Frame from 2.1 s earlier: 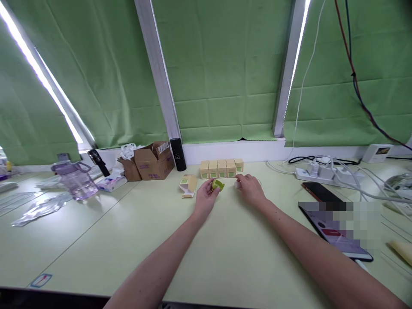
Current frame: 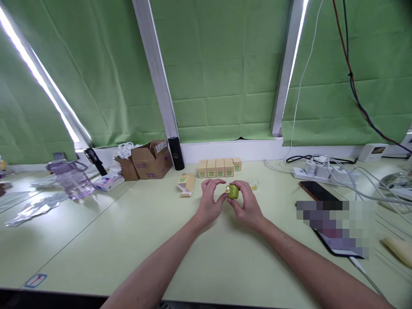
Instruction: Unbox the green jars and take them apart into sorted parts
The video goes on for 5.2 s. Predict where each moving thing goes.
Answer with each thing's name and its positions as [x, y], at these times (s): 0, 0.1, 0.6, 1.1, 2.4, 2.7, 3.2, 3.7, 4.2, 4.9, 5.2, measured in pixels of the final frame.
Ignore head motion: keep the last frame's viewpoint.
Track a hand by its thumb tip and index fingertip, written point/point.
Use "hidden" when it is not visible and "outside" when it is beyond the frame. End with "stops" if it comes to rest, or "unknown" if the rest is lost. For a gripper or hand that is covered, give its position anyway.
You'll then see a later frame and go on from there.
left hand: [225, 193]/[226, 185] [225, 193]/[227, 187] [225, 193]/[228, 191] [224, 194]/[225, 195] [224, 194]/[227, 196] [228, 199]/[228, 188] [228, 199]/[228, 186] [226, 200]/[227, 188] [230, 200]/[231, 191] [227, 199]/[232, 190] [227, 198]/[231, 190]
right hand: [231, 199]/[231, 187] [231, 199]/[230, 186] [232, 198]/[230, 186] [230, 199]/[228, 188] [229, 199]/[227, 188] [233, 193]/[231, 180] [234, 198]/[227, 187] [235, 199]/[228, 189] [237, 195]/[229, 196] stops

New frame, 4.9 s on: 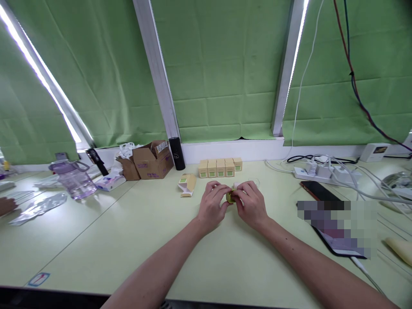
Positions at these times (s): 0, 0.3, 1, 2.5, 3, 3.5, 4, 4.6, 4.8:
green jar lid: [230, 197] [230, 196] [228, 194] [209, 179] [212, 180] [204, 171] [207, 183] stops
small yellow plug: hidden hidden [228, 195] [219, 188] stops
left hand: [227, 199]/[233, 190] [228, 198]/[232, 190] [225, 197]/[229, 188] [208, 177]/[208, 182] [207, 180]/[212, 184] [208, 177]/[205, 179] [205, 186]/[206, 191] [206, 189]/[206, 195] [206, 188]/[207, 191]
right hand: [238, 194]/[232, 198] [237, 194]/[232, 198] [236, 194]/[232, 198] [227, 192]/[222, 190] [228, 208]/[225, 207] stops

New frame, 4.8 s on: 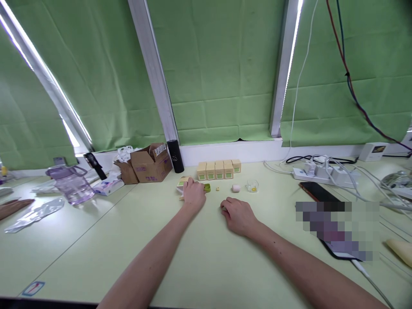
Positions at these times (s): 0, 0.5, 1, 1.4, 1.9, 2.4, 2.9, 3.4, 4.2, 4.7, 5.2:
small tan box with green label: [236, 166] [236, 166] [236, 166] [235, 166] [237, 169] [234, 166] [226, 206] stops
left hand: [205, 190]/[206, 194] [206, 192]/[209, 190] [207, 199]/[210, 198] [208, 200]/[212, 199] [209, 202]/[213, 201] [210, 202]/[214, 202] [214, 205]/[218, 199] [213, 198]/[219, 194] [216, 206]/[218, 191] [222, 211]/[220, 193] [224, 211]/[221, 195]
right hand: [226, 211]/[224, 211] [229, 202]/[225, 200] [240, 170]/[238, 164] [239, 170]/[235, 157] [240, 171]/[239, 165] [235, 167]/[241, 155] [230, 213]/[230, 193] [238, 210]/[234, 196] [241, 195]/[237, 193] [238, 195]/[236, 194] [235, 191]/[235, 196]

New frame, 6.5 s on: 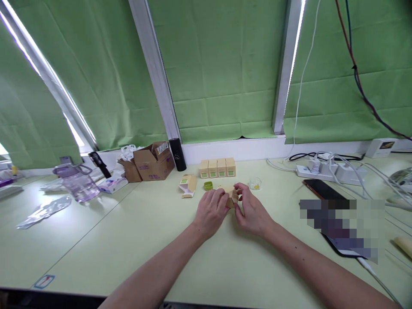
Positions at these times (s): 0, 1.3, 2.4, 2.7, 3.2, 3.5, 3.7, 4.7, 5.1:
small tan box with green label: [231, 197] [234, 197] [228, 196] [226, 197] [227, 198] [231, 203] [229, 201] [215, 185] [219, 187]
clear jar with green lid: hidden hidden [229, 197] [228, 196] [230, 197] [232, 198] [234, 198] [241, 198] [240, 202]
left hand: [227, 205]/[230, 195] [229, 209]/[230, 198] [227, 207]/[227, 186] [226, 206]/[224, 186] [226, 206]/[228, 187] [227, 209]/[234, 191] [225, 207]/[232, 189] [215, 188]/[207, 176] [212, 186]/[211, 183]
right hand: [237, 206]/[233, 188] [252, 188]/[248, 177] [243, 197]/[235, 191] [240, 204]/[231, 195] [237, 199]/[233, 197] [237, 198]/[237, 203] [237, 196]/[238, 200] [242, 190]/[242, 193] [241, 194]/[240, 197]

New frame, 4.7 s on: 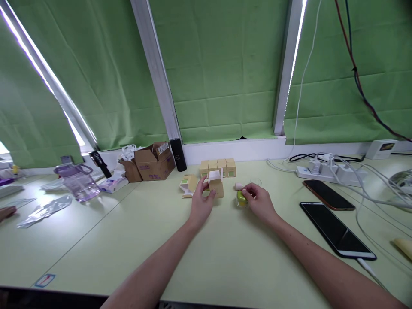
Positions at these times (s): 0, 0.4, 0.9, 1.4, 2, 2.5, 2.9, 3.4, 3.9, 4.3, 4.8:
small tan box with green label: [216, 185] [219, 187] [221, 188] [233, 185] stops
left hand: [216, 189]/[207, 176] [212, 187]/[211, 183] [217, 189]/[220, 185] [220, 191]/[223, 183] [229, 199]/[226, 185] stops
right hand: [243, 190]/[243, 194] [241, 195]/[240, 197] [235, 196]/[235, 187] [238, 191]/[239, 180] [237, 190]/[239, 181] [235, 193]/[236, 185] stops

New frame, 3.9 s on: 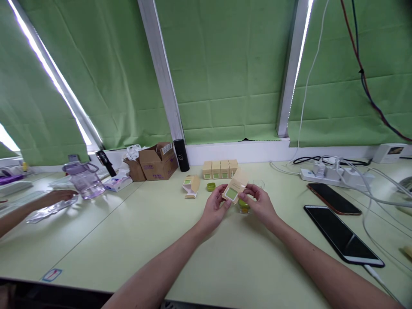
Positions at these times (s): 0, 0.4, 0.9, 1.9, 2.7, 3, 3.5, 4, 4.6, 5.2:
small tan box with green label: [235, 186] [235, 187] [236, 187] [235, 190] [236, 188] [235, 188] [235, 188] [239, 192] [242, 194] [227, 178]
left hand: [233, 200]/[230, 186] [233, 201]/[229, 186] [232, 202]/[229, 185] [231, 200]/[230, 185] [227, 200]/[228, 187] [226, 198]/[227, 189] [227, 200]/[226, 190] [234, 200]/[227, 187] [232, 200]/[229, 189] [218, 188]/[215, 189]
right hand: [239, 193]/[241, 188] [239, 193]/[240, 188] [239, 193]/[240, 189] [242, 191]/[240, 188] [243, 189]/[242, 189] [241, 190]/[240, 190] [239, 192]/[236, 187] [241, 189]/[240, 187] [240, 190]/[244, 188] [247, 188]/[247, 184]

